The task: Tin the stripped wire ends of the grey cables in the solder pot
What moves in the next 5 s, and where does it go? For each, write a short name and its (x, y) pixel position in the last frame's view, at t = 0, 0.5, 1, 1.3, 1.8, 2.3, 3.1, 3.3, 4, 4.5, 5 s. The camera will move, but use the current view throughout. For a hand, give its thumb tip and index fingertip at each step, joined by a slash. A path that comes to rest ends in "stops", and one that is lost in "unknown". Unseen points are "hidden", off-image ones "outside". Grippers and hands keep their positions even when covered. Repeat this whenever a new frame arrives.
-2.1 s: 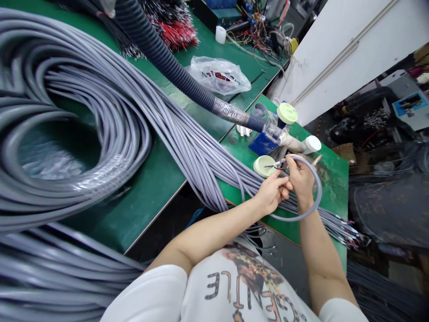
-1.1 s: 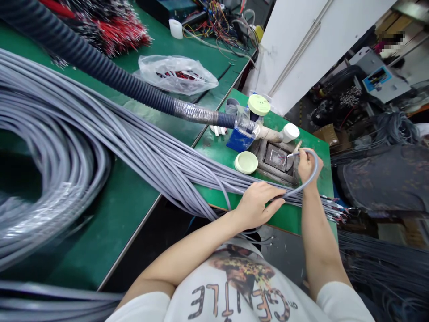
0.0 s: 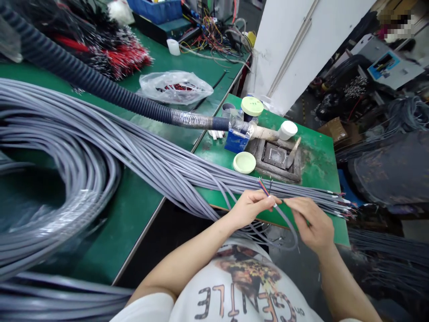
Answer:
grey cable with stripped ends: (294, 234) (290, 239) (290, 244) (288, 245) (285, 239) (298, 226) (294, 201) (293, 201) (303, 209) (306, 219) (297, 226)
left hand: (276, 200)/(277, 210) (273, 201)/(267, 203) (274, 204)/(267, 206) (269, 201)/(265, 203) (266, 197)/(263, 198) (273, 202)/(275, 197) (269, 197)/(272, 193) (269, 196)/(272, 193) (269, 197)/(272, 194) (269, 197)/(272, 192) (275, 184)/(272, 184)
right hand: (292, 214)/(282, 206) (277, 221)/(277, 232) (272, 206)/(272, 211) (272, 204)/(272, 209) (272, 198)/(272, 203) (279, 181)/(284, 189) (280, 158)/(287, 162) (281, 159)/(286, 162) (284, 166)/(289, 179) (283, 179)/(290, 193) (271, 191)/(277, 201)

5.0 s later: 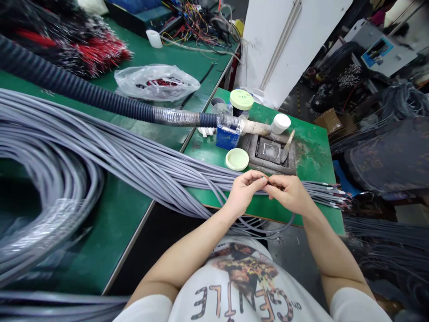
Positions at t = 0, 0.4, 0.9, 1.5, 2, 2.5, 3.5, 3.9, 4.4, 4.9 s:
grey cable with stripped ends: (291, 221) (288, 221) (284, 218) (282, 217) (293, 196) (293, 192) hidden hidden hidden hidden
grey cable with stripped ends: hidden hidden hidden hidden hidden hidden hidden (301, 222) (289, 245) (284, 246)
left hand: (267, 180)/(265, 180) (266, 181)/(263, 178) (264, 180)/(261, 180) (266, 181)/(263, 181) (267, 187)/(268, 182) (266, 188)/(269, 186) (274, 207)/(276, 200) (281, 223)/(279, 224) (277, 207)/(272, 206) (271, 198)/(266, 197)
right hand: (264, 187)/(270, 197) (267, 180)/(265, 185) (268, 179)/(267, 182) (269, 176)/(269, 180) (280, 154)/(279, 157) (278, 152)/(277, 154) (322, 253)/(320, 255) (332, 214)/(320, 204) (280, 223)/(273, 218) (274, 223)/(266, 218)

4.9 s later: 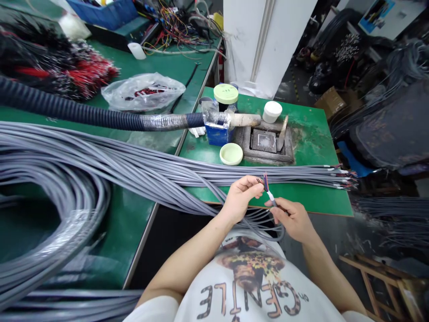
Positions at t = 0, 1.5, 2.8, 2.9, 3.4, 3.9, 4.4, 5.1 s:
grey cable with stripped ends: (282, 231) (279, 191) (293, 179) (293, 179) (296, 180) (287, 209) (284, 213) (278, 213)
left hand: (263, 185)/(260, 185) (251, 183)/(253, 183) (251, 183)/(253, 184) (251, 183)/(253, 183) (250, 183)/(253, 183) (259, 170)/(259, 166) (264, 175)/(262, 169) (268, 183)/(271, 184)
right hand: (272, 210)/(265, 206) (238, 149)/(241, 153) (271, 139)/(275, 142) (271, 139)/(274, 142) (271, 138)/(276, 144) (258, 165)/(266, 175) (269, 175)/(268, 155) (256, 167)/(259, 172)

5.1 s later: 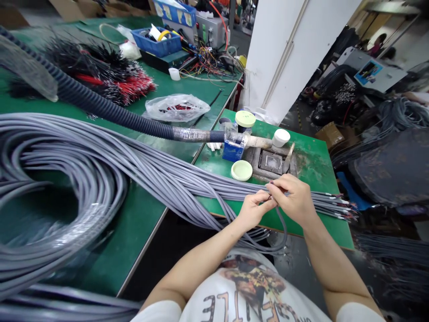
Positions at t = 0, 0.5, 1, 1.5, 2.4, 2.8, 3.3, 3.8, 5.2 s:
grey cable with stripped ends: (285, 233) (280, 231) (281, 231) (279, 232) (298, 203) (279, 187) (276, 185) (292, 175) (295, 227)
left hand: (277, 203)/(278, 204) (263, 195)/(269, 193) (267, 199)/(270, 199) (257, 188)/(263, 189) (246, 187)/(238, 170) (221, 178)/(219, 172) (221, 179)/(220, 172) (221, 180)/(220, 173) (256, 199)/(262, 192)
right hand: (268, 186)/(270, 191) (273, 191)/(268, 191) (262, 183)/(263, 188) (266, 207)/(258, 201) (273, 172)/(269, 167) (254, 153)/(253, 155) (249, 153)/(248, 154) (272, 146)/(270, 147) (280, 201)/(275, 194)

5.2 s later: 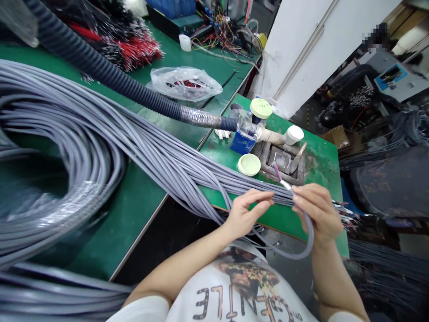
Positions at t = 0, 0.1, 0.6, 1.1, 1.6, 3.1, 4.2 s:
grey cable with stripped ends: (310, 240) (299, 249) (289, 254) (288, 255) (284, 260) hidden hidden
grey cable with stripped ends: hidden hidden hidden hidden hidden (322, 265) (308, 263)
left hand: (268, 201)/(274, 194) (274, 202)/(282, 199) (269, 200)/(279, 207) (267, 198)/(277, 208) (280, 201)/(289, 212) (297, 260)/(294, 260) (305, 218)/(293, 217)
right hand: (293, 206)/(293, 200) (284, 217)/(282, 214) (280, 230)/(273, 227) (280, 231)/(269, 229) (280, 240)/(268, 236) (345, 251)/(331, 238) (300, 244)/(287, 244)

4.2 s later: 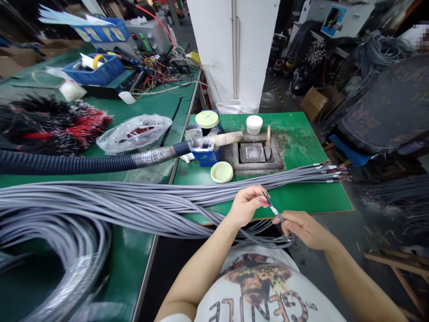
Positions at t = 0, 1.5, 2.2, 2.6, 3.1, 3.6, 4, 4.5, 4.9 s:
grey cable with stripped ends: (292, 237) (268, 205) (284, 193) (284, 194) (285, 194) (284, 194) (273, 203) (269, 221) (263, 225)
left hand: (268, 198)/(265, 201) (243, 199)/(247, 198) (242, 199)/(245, 199) (242, 199)/(245, 199) (242, 199)/(245, 199) (234, 202)/(240, 205) (239, 194)/(241, 189) (235, 183)/(241, 181) (236, 187)/(247, 186)
right hand: (284, 222)/(276, 227) (223, 166)/(228, 169) (257, 145)/(261, 146) (257, 148)/(260, 149) (256, 149)/(259, 150) (256, 148)/(259, 150) (249, 164)/(255, 170) (243, 189)/(241, 187) (245, 194)/(240, 172)

